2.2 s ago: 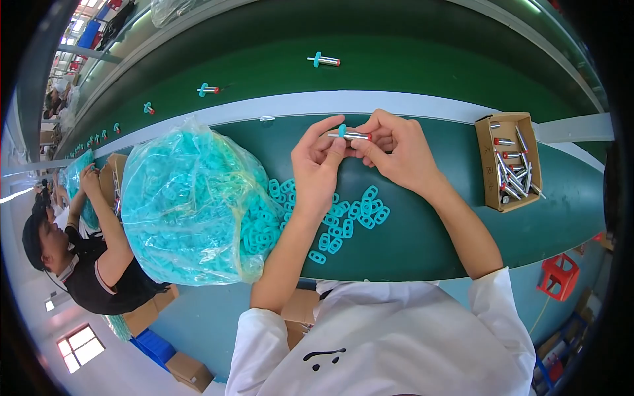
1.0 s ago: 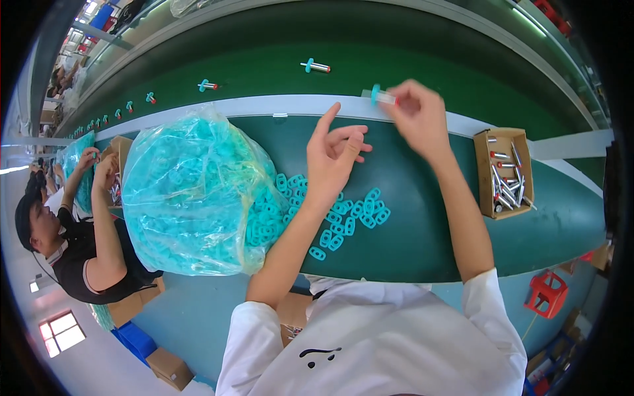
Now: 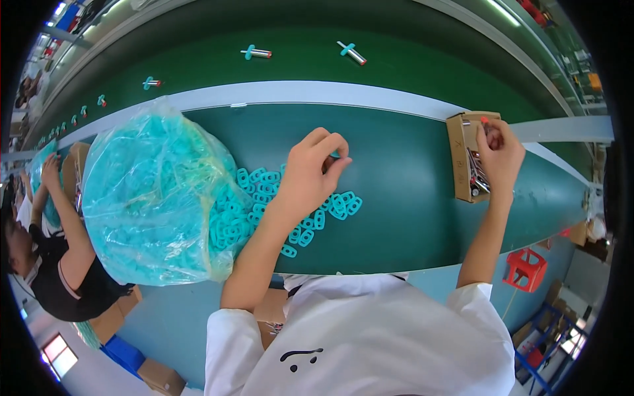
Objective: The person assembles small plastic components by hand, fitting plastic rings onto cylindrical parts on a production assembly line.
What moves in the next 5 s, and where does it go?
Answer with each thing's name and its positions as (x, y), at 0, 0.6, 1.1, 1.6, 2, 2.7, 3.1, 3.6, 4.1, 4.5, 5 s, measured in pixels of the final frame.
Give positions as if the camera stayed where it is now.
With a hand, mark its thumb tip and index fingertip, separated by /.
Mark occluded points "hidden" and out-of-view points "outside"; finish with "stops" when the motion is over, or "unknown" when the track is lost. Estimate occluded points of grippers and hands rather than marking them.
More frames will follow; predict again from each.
metal cylinder with red cap: (487, 127) (337, 133) (332, 129) (337, 125) (327, 127) (326, 125) (327, 127) (326, 128) (328, 128) (330, 127) (349, 53)
teal plastic ring: hidden (318, 123) (320, 122) (323, 123) (317, 120) (313, 122) (315, 122) (313, 125) (316, 125) (320, 125) (341, 50)
left hand: (344, 157)/(342, 152) (320, 131)/(315, 117) (318, 130)/(318, 118) (320, 134)/(320, 122) (311, 121)/(313, 123) (315, 127)/(315, 111) (316, 127)/(318, 113) (317, 128)/(318, 114) (322, 131)/(318, 116) (320, 127)/(314, 110) (353, 201)/(356, 171)
right hand: (483, 131)/(486, 125) (342, 145)/(347, 137) (334, 138)/(338, 133) (332, 131)/(340, 128) (330, 136)/(334, 128) (332, 132)/(338, 126) (328, 135)/(332, 124) (328, 135)/(334, 127) (332, 132)/(335, 128) (334, 132)/(334, 119) (390, 90)/(397, 74)

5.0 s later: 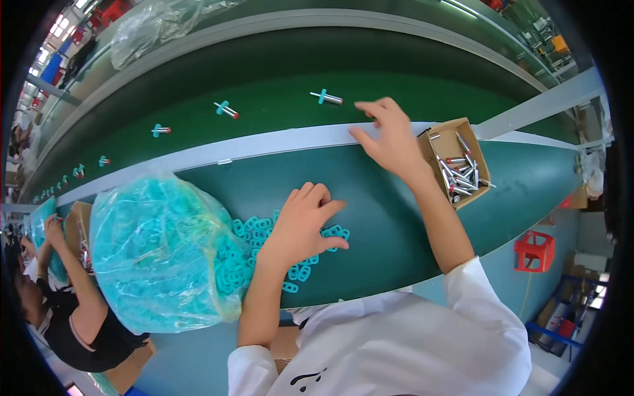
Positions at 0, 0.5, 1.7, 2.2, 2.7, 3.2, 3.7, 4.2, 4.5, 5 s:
metal cylinder with red cap: hidden hidden (350, 110) (347, 132) (318, 168) (306, 172) (310, 167) stops
teal plastic ring: hidden hidden hidden (323, 171) (296, 165) stops
left hand: (343, 233)/(340, 205) (349, 226)/(344, 215) (319, 182)/(319, 171) (322, 178)/(315, 163) (296, 172)/(289, 159) (287, 174)/(284, 158) (295, 177)/(295, 163) (282, 165)/(291, 158) (287, 169)/(289, 159) (296, 174)/(293, 157)
right hand: (361, 124)/(365, 107) (448, 147)/(445, 131) (355, 120)/(345, 108) (339, 139)/(339, 131) (318, 175)/(322, 166) (307, 178)/(308, 168) (309, 174)/(311, 167) (305, 177)/(309, 167) (305, 171)/(311, 159) (307, 172)/(310, 163)

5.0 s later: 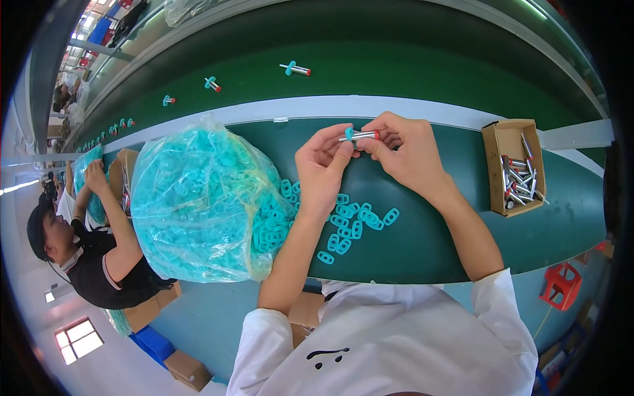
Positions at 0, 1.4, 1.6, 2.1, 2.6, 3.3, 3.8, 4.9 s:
metal cylinder with red cap: (364, 135) (360, 138) (361, 137) (382, 101) (389, 73) stops
teal plastic ring: (350, 134) (351, 133) (352, 132) (372, 96) (381, 67) stops
metal cylinder with red cap: hidden hidden hidden hidden hidden (521, 151) (391, 127) (370, 141)
teal plastic ring: hidden hidden hidden hidden hidden (389, 174) (350, 138) (356, 137)
left hand: (352, 143)/(350, 125) (341, 134)/(353, 125) (343, 133)/(354, 124) (345, 135)/(352, 122) (392, 225)/(398, 206) (382, 181)/(394, 165) (353, 144)/(350, 131) (355, 148)/(358, 132)
right hand: (364, 142)/(367, 134) (356, 147)/(362, 139) (356, 148)/(363, 139) (380, 102)/(387, 99) (418, 132)/(423, 104) (522, 155)/(522, 145) (396, 134)/(405, 124) (368, 148)/(373, 144)

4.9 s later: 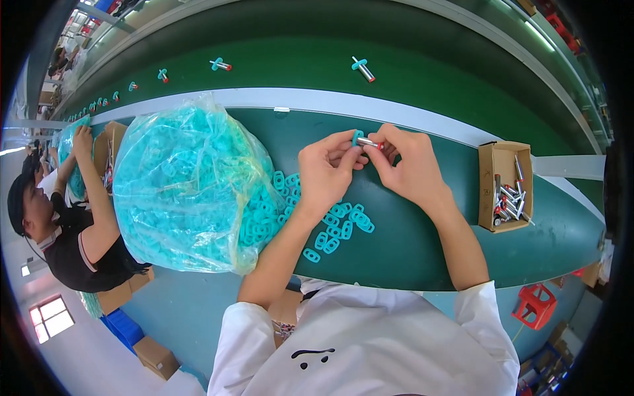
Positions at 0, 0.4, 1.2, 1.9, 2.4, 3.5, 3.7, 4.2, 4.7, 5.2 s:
left hand: (354, 148)/(359, 133) (355, 148)/(360, 135) (353, 140)/(359, 122) (356, 145)/(364, 131) (353, 140)/(361, 127) (353, 142)/(364, 132) (356, 142)/(365, 130) (351, 135)/(353, 119) (342, 130)/(354, 123) (343, 134)/(349, 123)
right hand: (368, 150)/(374, 147) (369, 156)/(376, 154) (373, 144)/(376, 140) (373, 149)/(375, 141) (368, 147)/(372, 135) (371, 149)/(372, 140) (366, 147)/(370, 137) (365, 145)/(371, 132) stops

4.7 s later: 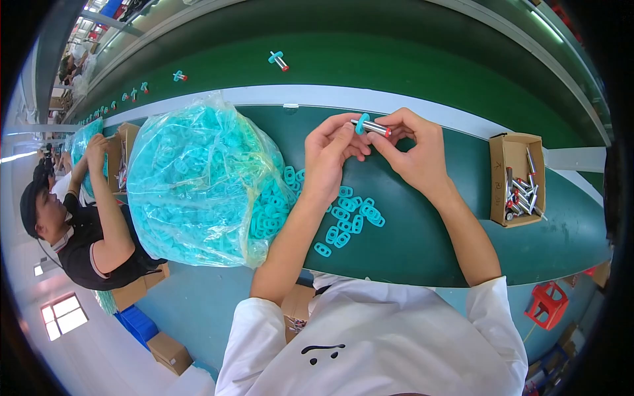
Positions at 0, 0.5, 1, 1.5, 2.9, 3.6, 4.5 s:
metal cylinder with red cap: (374, 128) (372, 126) (441, 71) (391, 75) stops
teal plastic ring: (363, 124) (360, 123) (437, 62) (402, 75) stops
metal cylinder with red cap: hidden hidden hidden hidden (396, 150) (401, 127) (397, 130)
teal plastic ring: hidden hidden hidden (375, 192) (374, 137) (362, 135) (363, 131)
left hand: (349, 124)/(362, 117) (351, 128)/(357, 117) (373, 180)/(371, 160) (376, 202)/(378, 186) (369, 144)/(372, 127) (365, 141)/(365, 123) (363, 139)/(366, 118)
right hand: (373, 137)/(379, 124) (376, 136)/(380, 124) (429, 90)/(440, 76) (509, 158)/(514, 149) (396, 157)/(407, 153) (402, 137)/(409, 131) (398, 139)/(406, 132)

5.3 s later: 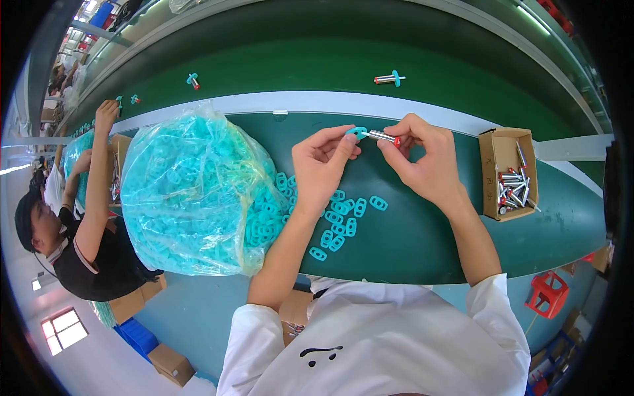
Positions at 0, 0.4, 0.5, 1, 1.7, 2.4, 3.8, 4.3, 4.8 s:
teal plastic ring: (357, 133) (356, 134) (358, 134) (358, 134) (358, 134) (353, 146) (340, 147) (352, 140) (356, 140)
left hand: (354, 138)/(353, 127) (351, 136)/(353, 127) (352, 136)/(354, 128) (352, 136)/(354, 129) (357, 140)/(355, 128) (351, 144)/(350, 136) (340, 145)/(337, 139) (352, 142)/(347, 133) (353, 144)/(351, 131)

